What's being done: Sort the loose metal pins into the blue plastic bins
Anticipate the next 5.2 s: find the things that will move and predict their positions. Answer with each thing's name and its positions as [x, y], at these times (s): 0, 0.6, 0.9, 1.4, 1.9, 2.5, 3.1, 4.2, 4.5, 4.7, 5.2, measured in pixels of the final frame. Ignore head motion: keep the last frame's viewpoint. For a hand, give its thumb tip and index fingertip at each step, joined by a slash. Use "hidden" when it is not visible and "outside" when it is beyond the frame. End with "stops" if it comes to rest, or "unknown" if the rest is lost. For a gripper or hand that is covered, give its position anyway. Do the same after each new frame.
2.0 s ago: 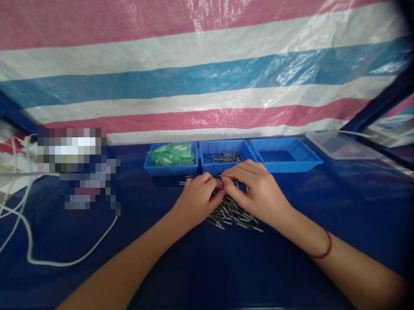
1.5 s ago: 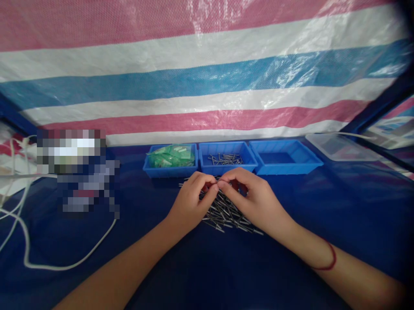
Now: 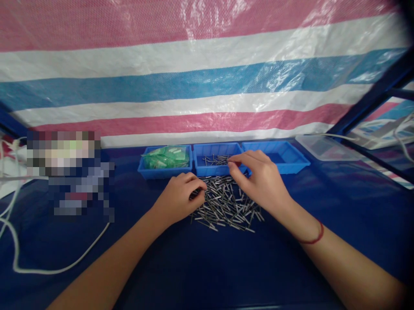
silver metal pin: hidden hidden hidden hidden [213, 180] [212, 179] [212, 180] [227, 159] hidden hidden hidden
left hand: [203, 192]/[206, 192] [207, 192]/[204, 192] [205, 189]/[202, 190] [203, 187]/[201, 190] [209, 177]/[210, 182] [211, 178]/[213, 183] [210, 182]/[212, 180] [203, 197]/[208, 195] [209, 212]/[211, 214] [210, 211]/[210, 213] [213, 214]/[211, 216]
right hand: [232, 166]/[228, 166] [223, 178]/[221, 182] [219, 183]/[218, 187] [216, 187]/[216, 191] [216, 186]/[213, 187] [211, 186]/[209, 188] [213, 185]/[212, 185] [232, 164]/[228, 158] [224, 179]/[217, 173] [223, 182]/[216, 177] [218, 189]/[212, 185]

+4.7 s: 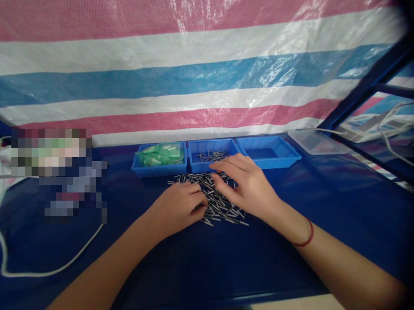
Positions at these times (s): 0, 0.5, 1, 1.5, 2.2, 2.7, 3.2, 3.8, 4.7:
silver metal pin: hidden hidden hidden [205, 183] [205, 177] [206, 176] [215, 157] hidden hidden
left hand: [205, 207]/[205, 209] [208, 209]/[206, 212] [207, 201]/[204, 201] [202, 185]/[204, 186] [200, 180]/[203, 179] [201, 180]/[203, 181] [188, 176]/[191, 167] [192, 185]/[197, 183] [192, 181]/[193, 184]
right hand: [216, 178]/[209, 173] [211, 185]/[206, 181] [208, 189]/[205, 189] [207, 189]/[204, 194] [208, 182]/[206, 185] [211, 176]/[213, 183] [219, 161]/[220, 159] [221, 175]/[218, 183] [213, 180]/[212, 185]

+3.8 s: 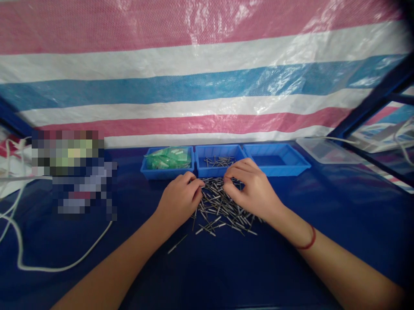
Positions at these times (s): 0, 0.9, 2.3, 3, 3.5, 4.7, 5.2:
silver metal pin: hidden hidden [212, 181] [211, 183] [225, 161] hidden hidden
left hand: [200, 189]/[204, 187] [200, 185]/[199, 188] [211, 186]/[213, 188] [211, 187]/[209, 187] [210, 190]/[215, 184] [210, 198]/[218, 193] [214, 194]/[212, 197]
right hand: [229, 180]/[226, 188] [221, 185]/[220, 190] [217, 184]/[217, 189] [217, 185]/[211, 186] [231, 161]/[228, 157] [227, 191]/[226, 196] [224, 189]/[231, 198]

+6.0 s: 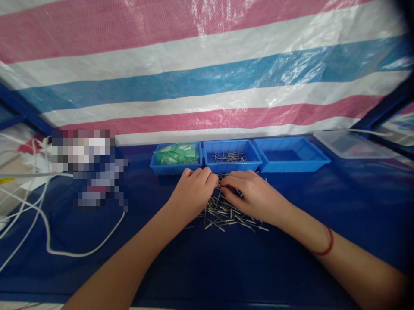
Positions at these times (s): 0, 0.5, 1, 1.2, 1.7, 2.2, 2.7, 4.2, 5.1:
silver metal pin: hidden [220, 178] [223, 177] [222, 176] [238, 153] hidden hidden hidden hidden
left hand: [215, 185]/[213, 187] [218, 180]/[219, 178] [221, 181]/[222, 181] [219, 180]/[221, 178] [218, 182]/[220, 170] [226, 190]/[233, 186] [228, 187]/[229, 188] [223, 173]/[224, 173] [227, 178]/[229, 181]
right hand: [224, 190]/[224, 193] [225, 184]/[220, 189] [224, 183]/[220, 187] [227, 179]/[224, 183] [240, 162]/[238, 162] [239, 165]/[236, 167] [238, 169]/[232, 167] [230, 184]/[227, 186] [230, 174]/[227, 176]

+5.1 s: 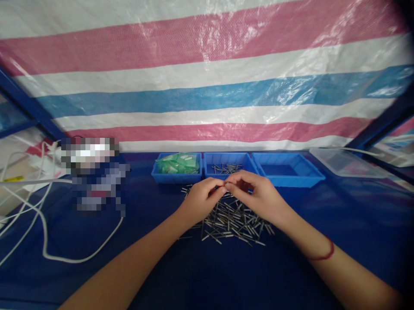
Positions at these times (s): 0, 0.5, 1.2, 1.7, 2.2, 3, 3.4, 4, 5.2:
silver metal pin: [225, 183] [223, 183] [238, 166] hidden hidden hidden hidden hidden hidden
silver metal pin: hidden hidden hidden hidden hidden hidden [224, 194] [222, 182] [236, 169]
left hand: [226, 190]/[227, 192] [221, 187]/[222, 187] [221, 197]/[229, 198] [225, 200]/[228, 200] [225, 202]/[227, 202] [224, 202]/[226, 204] [222, 199]/[222, 201] [226, 187]/[224, 186] [223, 189]/[225, 187]
right hand: [228, 186]/[225, 188] [232, 185]/[226, 188] [244, 170]/[240, 168] [233, 192]/[231, 196] [236, 196]/[232, 200] [235, 195]/[233, 199] [234, 199]/[231, 205] [226, 186]/[226, 188] [240, 170]/[242, 171]

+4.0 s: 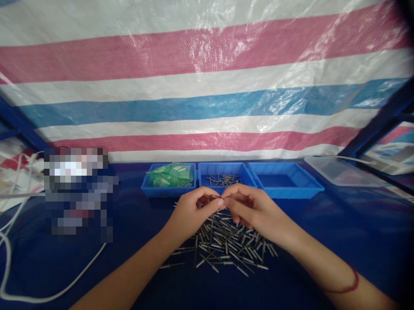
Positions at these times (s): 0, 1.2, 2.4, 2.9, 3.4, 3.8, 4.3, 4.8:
silver metal pin: [219, 197] [233, 181] hidden hidden hidden hidden hidden hidden
left hand: [223, 202]/[221, 201] [220, 205]/[222, 202] [215, 221]/[222, 218] unknown
right hand: [222, 202]/[223, 204] [237, 183]/[239, 183] [228, 224]/[232, 233] [228, 223]/[233, 230] [232, 222]/[238, 219] [247, 236]/[244, 225] [235, 223]/[226, 209] [274, 299]/[273, 229]

